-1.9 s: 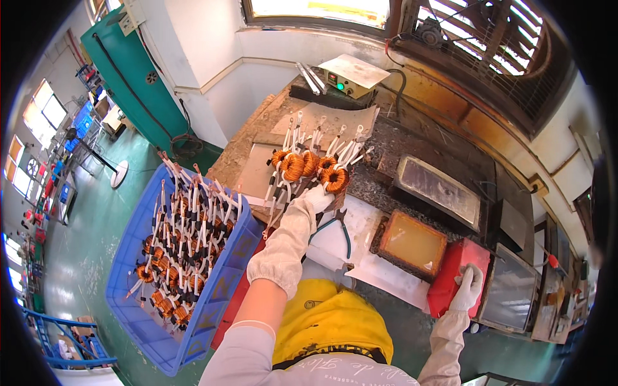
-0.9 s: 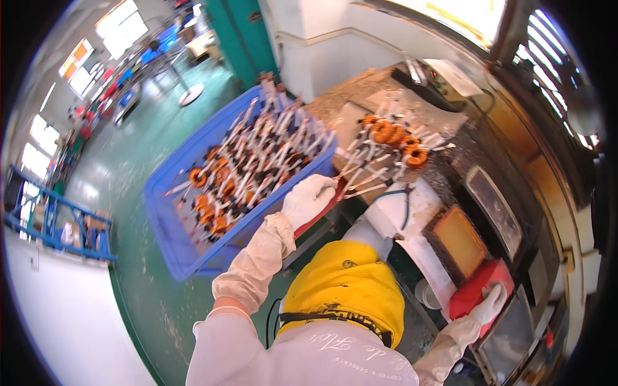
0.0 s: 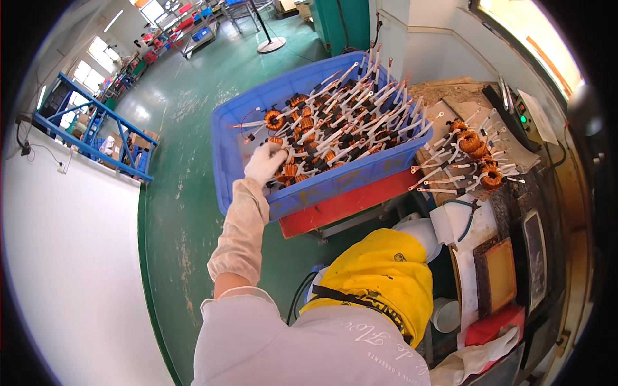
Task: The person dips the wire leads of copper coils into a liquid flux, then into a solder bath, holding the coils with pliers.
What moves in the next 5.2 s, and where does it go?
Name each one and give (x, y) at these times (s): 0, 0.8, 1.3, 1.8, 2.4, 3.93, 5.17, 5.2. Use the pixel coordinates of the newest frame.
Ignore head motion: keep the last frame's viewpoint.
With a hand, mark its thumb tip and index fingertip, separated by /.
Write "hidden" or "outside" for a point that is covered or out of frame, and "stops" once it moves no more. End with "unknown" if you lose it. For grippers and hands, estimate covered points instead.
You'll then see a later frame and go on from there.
copper toroidal coil with white leads: (277, 148) (277, 145) (279, 144) (278, 145) (274, 127) (427, 244) (484, 293) (482, 291)
left hand: (283, 154)/(277, 148) (276, 138)/(271, 139) (278, 143)/(272, 137) (273, 146)/(272, 138) (266, 118)/(262, 113) (418, 230)/(423, 221) (438, 236)/(446, 221) (440, 244)/(448, 228)
right hand: (517, 330)/(517, 326) (516, 330)/(517, 326) (516, 331)/(517, 327) (516, 331)/(517, 327) (516, 330)/(517, 327) (496, 297)/(502, 275) (469, 291)/(483, 275) (466, 291)/(483, 276)

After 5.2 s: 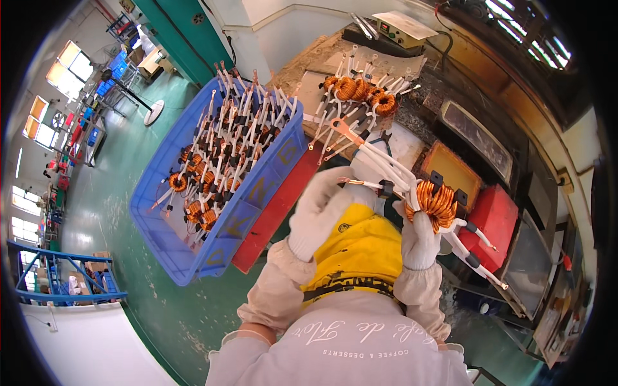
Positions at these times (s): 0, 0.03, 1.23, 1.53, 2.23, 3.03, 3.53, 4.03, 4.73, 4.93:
copper toroidal coil with white leads: (432, 205) (432, 204) (441, 209) (456, 220) (506, 206) (496, 200) (495, 200) (501, 202) (515, 190) (514, 186)
left hand: (343, 191)/(345, 172) (352, 195)/(353, 176) (361, 176)/(377, 176) (367, 187)/(382, 188) (269, 158)/(261, 144) unknown
right hand: (418, 213)/(424, 189) (416, 214)/(425, 190) (429, 220)/(426, 206) (446, 232)/(458, 212) (501, 207)/(504, 202) (490, 204)/(494, 198) (489, 204)/(493, 198) (498, 202)/(501, 196) (513, 189)/(512, 191) (511, 185)/(511, 187)

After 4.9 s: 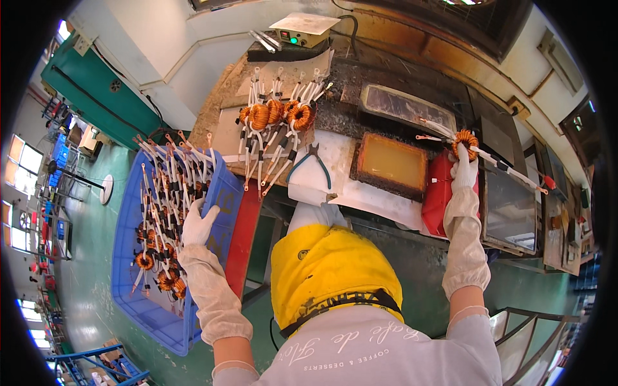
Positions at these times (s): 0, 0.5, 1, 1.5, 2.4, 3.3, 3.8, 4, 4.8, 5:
copper toroidal coil with white leads: (464, 144) (459, 137) (455, 134) stops
right hand: (461, 144)/(462, 146) (455, 137)/(457, 139) (451, 134)/(454, 135) stops

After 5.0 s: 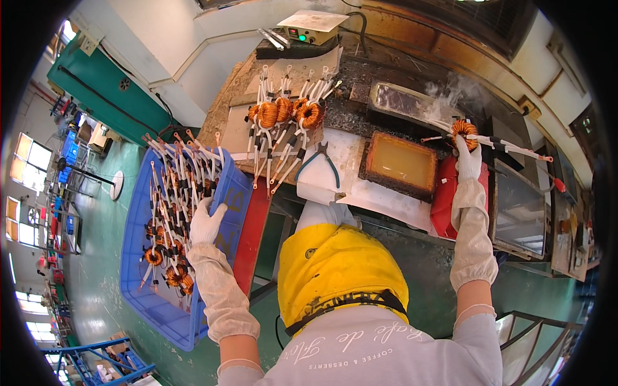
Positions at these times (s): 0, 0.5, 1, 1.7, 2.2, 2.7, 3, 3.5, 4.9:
copper toroidal coil with white leads: (464, 134) (464, 135) (467, 136) (475, 139) stops
right hand: (458, 136)/(463, 135) (461, 134)/(463, 135) (466, 136)/(464, 138) (474, 139)/(474, 139) (469, 136)/(474, 136) stops

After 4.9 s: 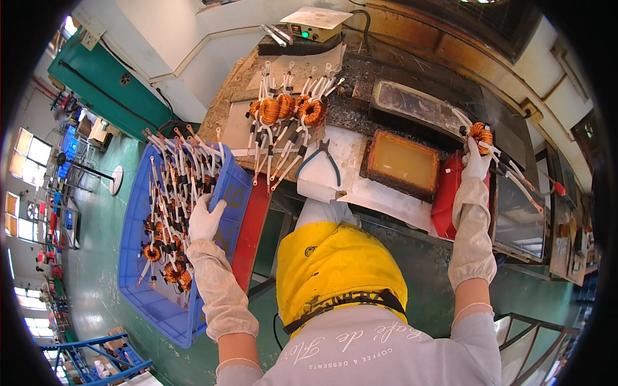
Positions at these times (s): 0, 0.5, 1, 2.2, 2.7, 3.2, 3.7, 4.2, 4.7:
copper toroidal coil with white leads: (480, 137) (480, 136) (477, 117) (485, 113) (491, 117) (521, 140) (533, 198) (523, 198) (452, 155)
left hand: (222, 203)/(210, 195) (222, 202)/(209, 195) (221, 203)/(209, 196) (220, 203)/(209, 197) (220, 203)/(209, 196) (220, 199)/(205, 189) (213, 197)/(202, 191) (266, 196)/(262, 188) (434, 199)/(437, 181)
right hand: (471, 137)/(477, 137) (472, 136)/(477, 136) (473, 124)/(478, 122) (483, 122)/(486, 112) (490, 126)/(494, 111) (517, 147)/(518, 145) (533, 201)/(530, 184) (527, 206)/(524, 193) (472, 163)/(470, 167)

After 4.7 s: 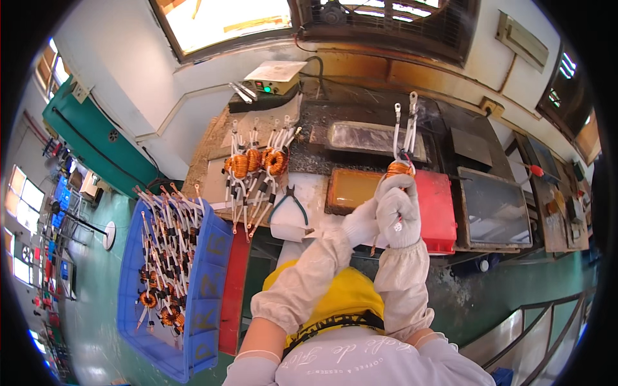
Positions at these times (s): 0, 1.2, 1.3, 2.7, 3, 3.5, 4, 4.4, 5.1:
copper toroidal coil with white leads: (399, 175) (328, 141) (329, 141) (335, 148) (326, 145) (330, 143) (286, 153) (258, 166) (262, 166)
left hand: (393, 219)/(394, 202) (339, 163)/(342, 165) (339, 163)/(342, 165) (340, 175)/(335, 170) (335, 167)/(335, 169) (338, 164)/(328, 170) (294, 175)/(292, 172) (267, 182)/(258, 180) (266, 183)/(247, 175)
right hand: (415, 176)/(411, 181) (356, 128)/(343, 107) (354, 124)/(339, 102) (336, 130)/(335, 114) (365, 121)/(358, 113) (358, 121)/(342, 105) (410, 155)/(402, 146) (421, 189)/(417, 184) (421, 187)/(417, 182)

